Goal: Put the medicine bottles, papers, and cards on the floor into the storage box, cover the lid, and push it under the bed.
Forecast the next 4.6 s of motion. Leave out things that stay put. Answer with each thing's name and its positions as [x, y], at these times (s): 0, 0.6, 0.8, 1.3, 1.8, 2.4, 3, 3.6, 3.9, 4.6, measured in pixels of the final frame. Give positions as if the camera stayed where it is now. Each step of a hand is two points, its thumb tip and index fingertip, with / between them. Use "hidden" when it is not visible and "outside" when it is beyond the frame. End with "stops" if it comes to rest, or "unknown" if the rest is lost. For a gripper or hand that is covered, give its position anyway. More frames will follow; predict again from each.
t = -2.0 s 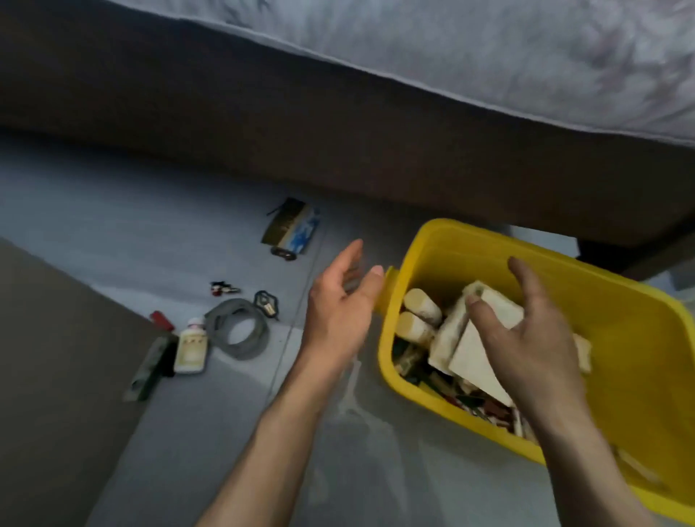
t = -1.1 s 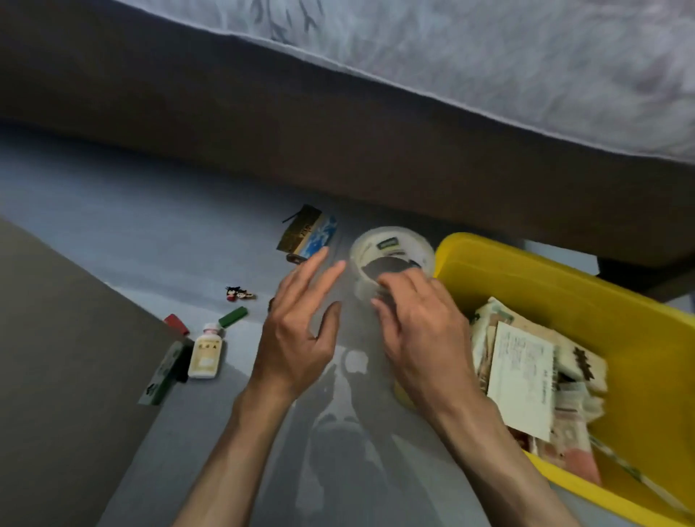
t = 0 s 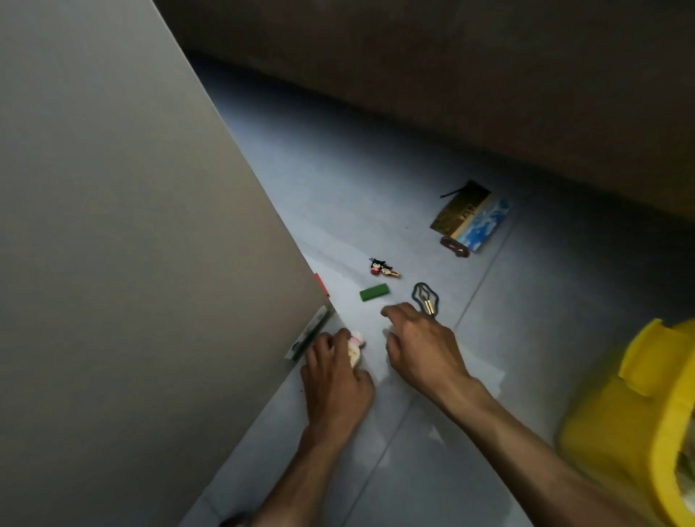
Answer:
white medicine bottle with yellow label: [354, 349] [347, 349] [333, 355] [346, 329] [348, 329] [427, 292] [554, 277] outside stops
small red stick: [321, 285] [321, 285] [323, 286] [380, 321] [399, 308] [472, 415] outside outside stops
small green stick: [375, 292] [378, 291] [379, 290] [382, 288] [415, 318] [482, 378] outside hidden hidden hidden
small black stick: hidden hidden hidden [374, 339] [375, 347] [474, 349] [690, 354] hidden hidden hidden
cartoon character hair clip: [383, 268] [383, 268] [383, 268] [383, 268] [377, 268] [495, 295] outside hidden hidden hidden
green wavy outline hair clip: [426, 299] [426, 299] [426, 299] [426, 299] [434, 298] [444, 297] [692, 277] hidden hidden hidden
left hand: [359, 374]/[350, 338] [366, 357]/[350, 338] [360, 361]/[340, 339] [367, 325]/[354, 308] [374, 326]/[361, 315] [450, 299]/[431, 287] outside/[665, 273] [514, 280]/[515, 259] [428, 286]/[427, 251] [413, 272]/[427, 253]
right hand: [392, 333]/[382, 308] [324, 279]/[314, 264] [321, 284]/[324, 277] [378, 299]/[382, 292] [387, 259]/[399, 262] [491, 307]/[496, 331] outside [577, 300]/[574, 303] [467, 267]/[472, 253] [456, 235]/[450, 199]

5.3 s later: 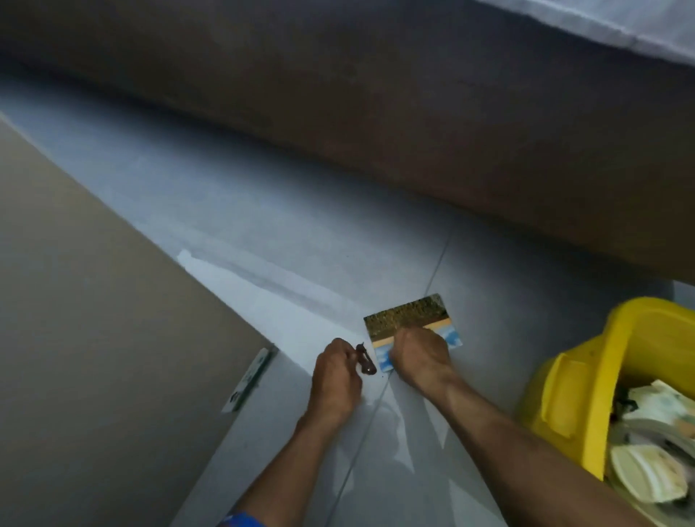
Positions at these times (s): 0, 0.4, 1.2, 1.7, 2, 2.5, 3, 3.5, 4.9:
landscape postcard: [412, 330] [411, 335] [393, 346] [462, 308] [553, 358] outside [675, 424] stops
brown snap hair clip: [366, 360] [366, 360] [366, 360] [364, 364] [372, 377] outside hidden hidden hidden
left hand: [344, 356]/[352, 356] [357, 377]/[372, 356] [345, 374]/[353, 378] [368, 366]/[366, 387] [387, 387]/[382, 379] outside outside outside unknown
right hand: [400, 346]/[397, 347] [371, 361]/[369, 370] [405, 345]/[438, 324] [500, 289]/[502, 297] [633, 367]/[628, 368] outside outside unknown

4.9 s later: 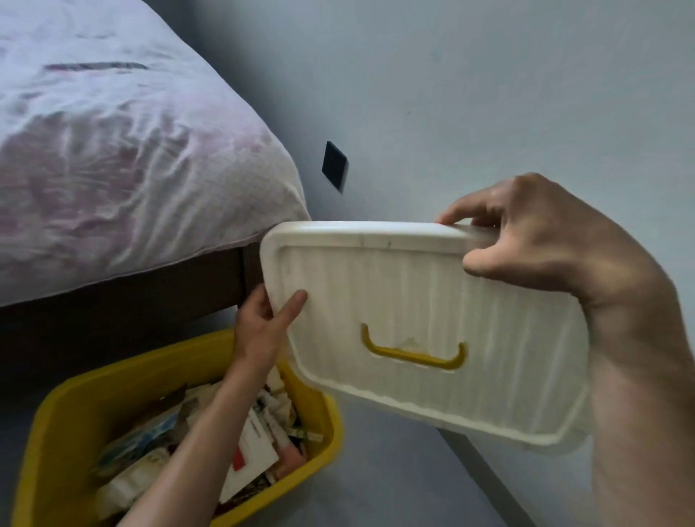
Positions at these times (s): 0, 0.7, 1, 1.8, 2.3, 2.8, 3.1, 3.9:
yellow storage box: [174, 435] [174, 435] [174, 435] [174, 435] [174, 435] outside outside [60, 455]
white lid with yellow handle: [426, 331] [205, 448] [200, 450] [100, 471] [99, 471] [89, 474] [85, 466] [54, 394]
left hand: [303, 292]/[292, 283] [34, 441]/[23, 450] [42, 443]/[43, 448] outside outside outside outside outside
right hand: [475, 262]/[430, 233] [260, 351]/[277, 319] [289, 370]/[302, 365] [229, 369]/[241, 372] [239, 362]/[248, 371] [242, 398]/[248, 372] [249, 416]/[253, 388] [209, 347]/[215, 328]

